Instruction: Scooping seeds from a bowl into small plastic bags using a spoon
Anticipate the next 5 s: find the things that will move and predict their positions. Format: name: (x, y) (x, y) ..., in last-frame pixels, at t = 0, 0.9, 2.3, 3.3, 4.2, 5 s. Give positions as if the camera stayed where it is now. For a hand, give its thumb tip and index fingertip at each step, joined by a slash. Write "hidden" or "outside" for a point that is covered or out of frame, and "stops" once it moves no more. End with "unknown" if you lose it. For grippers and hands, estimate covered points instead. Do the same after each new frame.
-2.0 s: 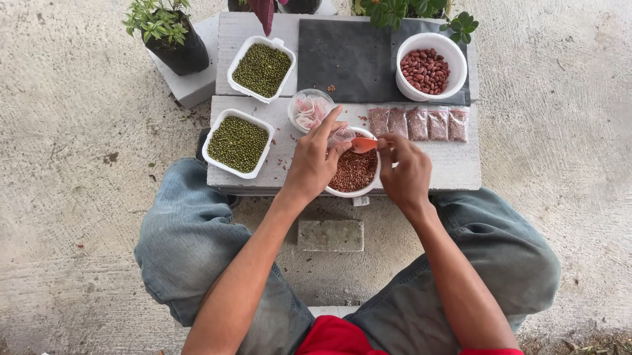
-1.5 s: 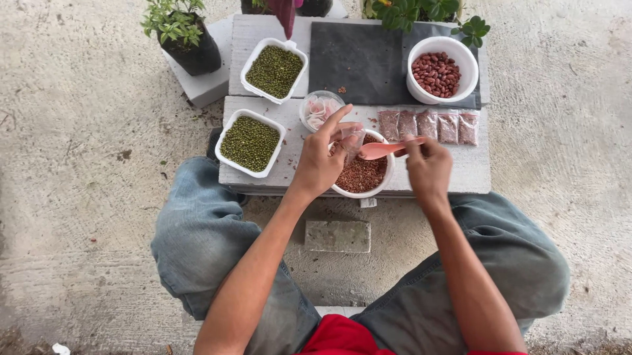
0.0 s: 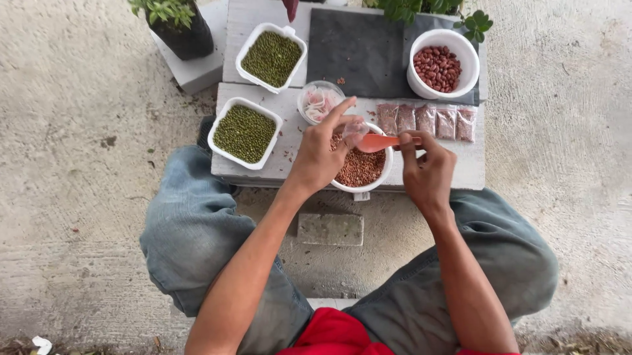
orange plastic spoon: (388, 141) (384, 143) (411, 130) (401, 128) (393, 130) (404, 125)
right hand: (405, 131)/(399, 137) (390, 134)/(389, 139) (439, 120)/(422, 126) (429, 118)/(410, 129) (421, 124)/(408, 124) (431, 121)/(416, 122)

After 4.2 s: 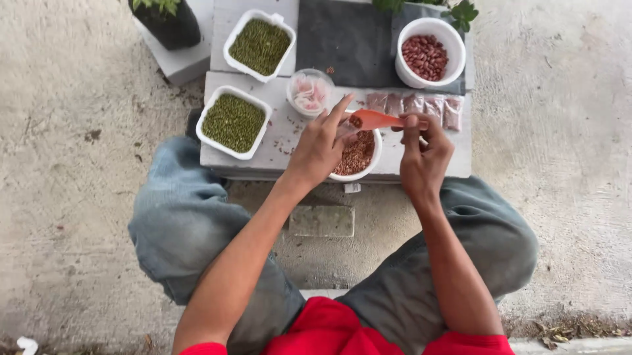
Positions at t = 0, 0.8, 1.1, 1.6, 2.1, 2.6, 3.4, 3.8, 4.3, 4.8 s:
orange plastic spoon: (387, 121) (398, 117) (371, 135) (375, 130) (381, 132) (396, 120) (388, 117) (372, 137) (370, 132) (395, 124)
left hand: (356, 135)/(351, 94) (352, 128)/(343, 89) (352, 128)/(343, 87) (351, 127)/(344, 84) (352, 129)/(345, 87) (355, 134)/(350, 93) (354, 131)/(347, 92) (352, 125)/(343, 82) (349, 126)/(342, 83) (345, 127)/(341, 87)
right hand: (414, 115)/(401, 116) (423, 112)/(409, 114) (386, 122)/(380, 129) (382, 122)/(379, 128) (404, 121)/(390, 131) (425, 112)/(409, 117) (421, 116)/(404, 114) (384, 126)/(380, 130) (376, 127)/(374, 129) (419, 113)/(404, 119)

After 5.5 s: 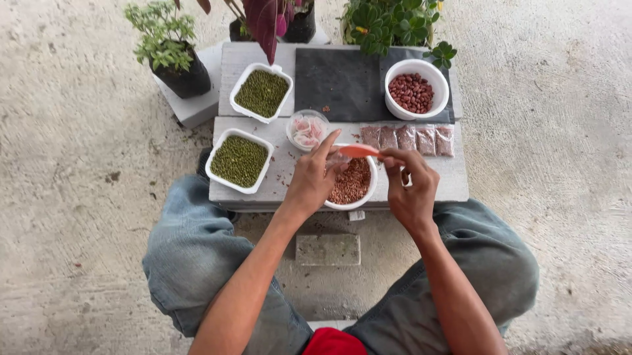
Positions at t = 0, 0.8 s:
right hand: (387, 154)/(380, 153) (374, 156)/(371, 158)

